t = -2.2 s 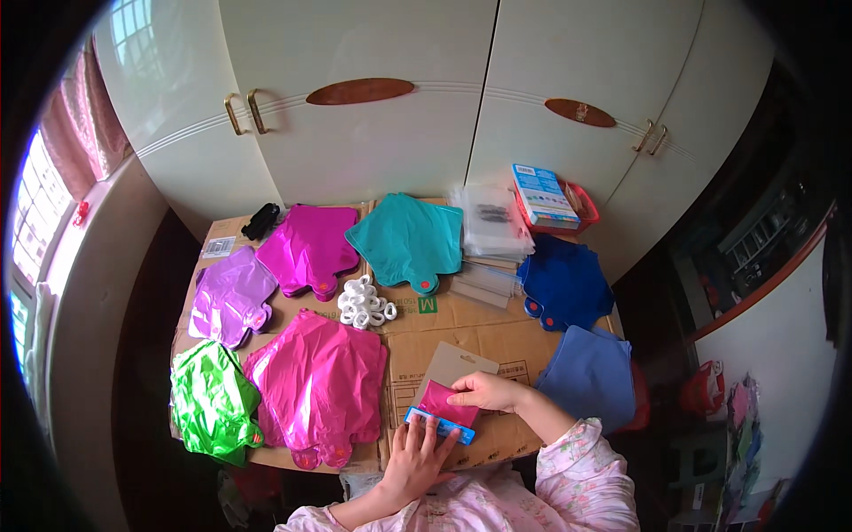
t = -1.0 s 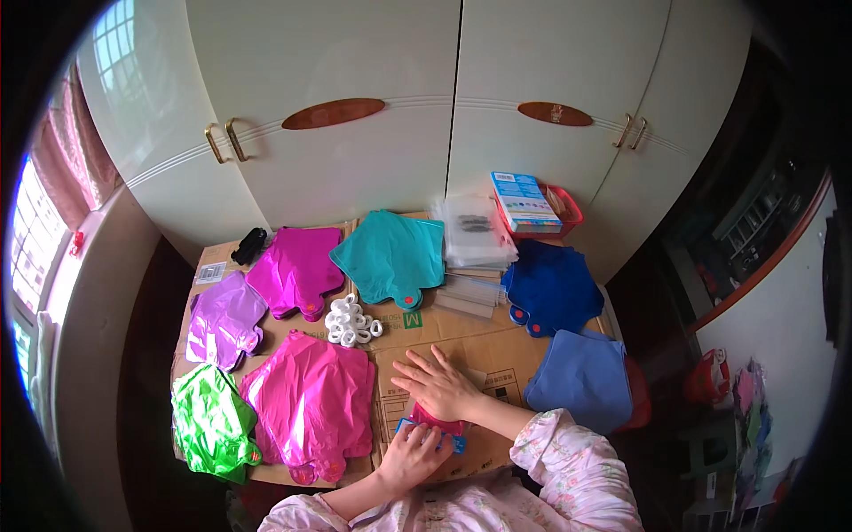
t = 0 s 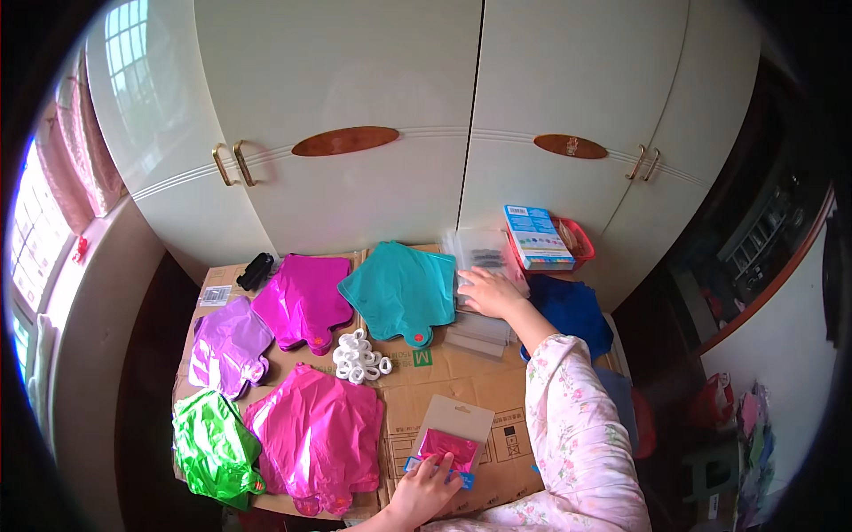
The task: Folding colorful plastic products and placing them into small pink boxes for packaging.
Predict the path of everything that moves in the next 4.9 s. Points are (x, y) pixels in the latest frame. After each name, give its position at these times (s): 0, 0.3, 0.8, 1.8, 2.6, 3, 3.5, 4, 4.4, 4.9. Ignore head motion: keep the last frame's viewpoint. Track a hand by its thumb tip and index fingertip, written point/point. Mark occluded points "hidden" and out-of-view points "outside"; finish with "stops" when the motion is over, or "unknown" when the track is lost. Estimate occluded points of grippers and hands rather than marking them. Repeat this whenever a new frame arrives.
cardboard backing card with folded pink foil balloon: (450, 439) (451, 439) (449, 440) (426, 448) (433, 439) (445, 447) (447, 431) (444, 418) (452, 417) (455, 407)
clear plastic bag: (486, 262) (487, 262) (486, 263) (481, 367) (481, 381) (474, 390) (466, 394) (456, 387) stops
left hand: (447, 486)/(452, 476) (447, 486)/(452, 476) (449, 484)/(449, 476) (416, 490)/(409, 486) (432, 485)/(436, 471) (443, 487)/(445, 481) (443, 474)/(444, 468) (441, 455)/(439, 450) (443, 458)/(447, 449) (433, 459)/(428, 441)
right hand: (469, 305)/(461, 293) (477, 309)/(466, 286) (494, 297)/(489, 283) (474, 398)/(479, 383) (477, 402)/(478, 401) (463, 407)/(466, 407) (454, 423)/(457, 423) (477, 406)/(485, 382) (469, 444)/(457, 435) (478, 444)/(468, 437)

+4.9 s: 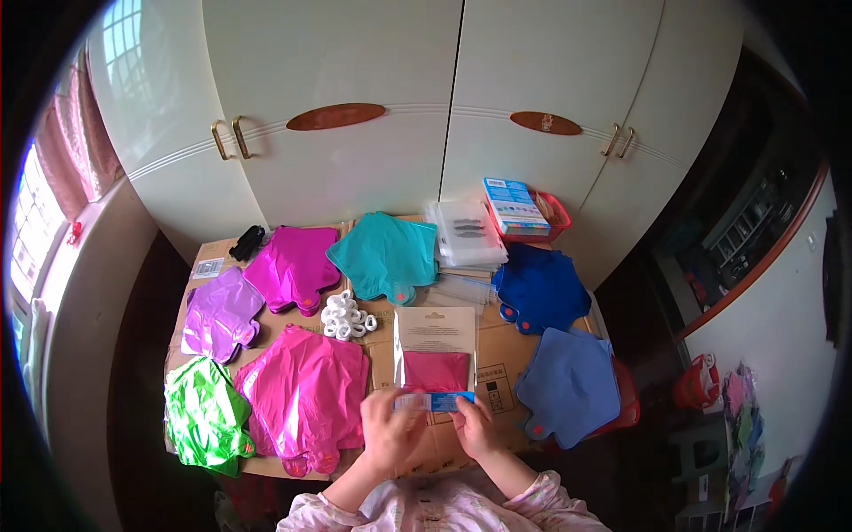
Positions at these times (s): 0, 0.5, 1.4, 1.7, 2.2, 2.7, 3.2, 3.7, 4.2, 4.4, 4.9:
cardboard backing card with folded pink foil balloon: (437, 359) (432, 365) (424, 360) (418, 358) (421, 357) (417, 367) (419, 395) (417, 405) (419, 407) stops
clear plastic bag: (438, 339) (434, 343) (425, 346) (417, 347) (422, 349) (418, 359) (427, 391) (422, 403) (421, 405) stops
left hand: (417, 411)/(412, 388) (398, 399)/(402, 401) (395, 401)/(398, 404) (402, 401)/(401, 398) (402, 402)/(399, 397) (403, 409)/(404, 407) (387, 425)/(384, 412) (376, 428)/(378, 416) stops
right hand: (461, 399)/(451, 392) (460, 405)/(447, 394) (452, 396)/(445, 397) (444, 399)/(445, 388) (442, 398)/(452, 384) (443, 401)/(447, 393) (485, 375)/(478, 359) (472, 386)/(467, 384) (472, 392)/(476, 379) (471, 397)/(474, 381) (472, 405)/(463, 394)

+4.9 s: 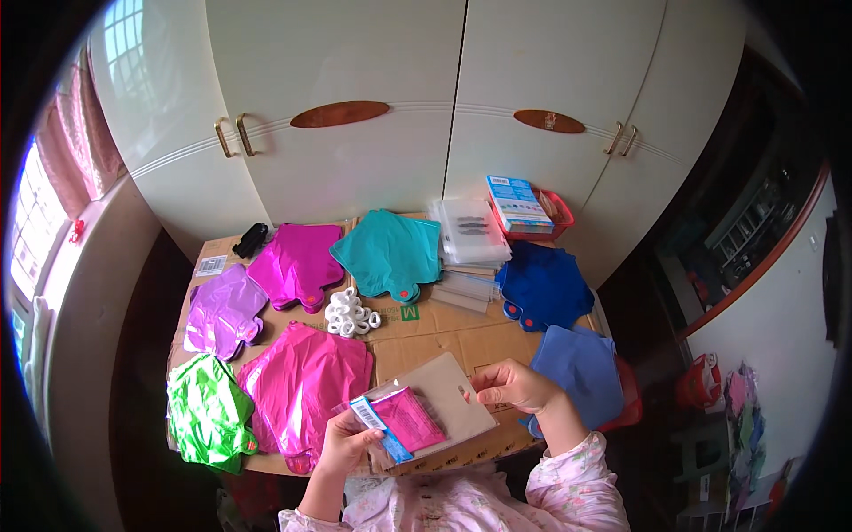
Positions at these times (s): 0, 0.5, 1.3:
cardboard backing card with folded pink foil balloon: (425, 408) (434, 387) (423, 376)
clear plastic bag: (425, 408) (434, 387) (423, 376)
left hand: (381, 429)/(379, 416) (400, 424)/(366, 391) (412, 420)/(414, 408)
right hand: (476, 401)/(466, 390) (468, 366)/(465, 363) (446, 342)/(437, 332)

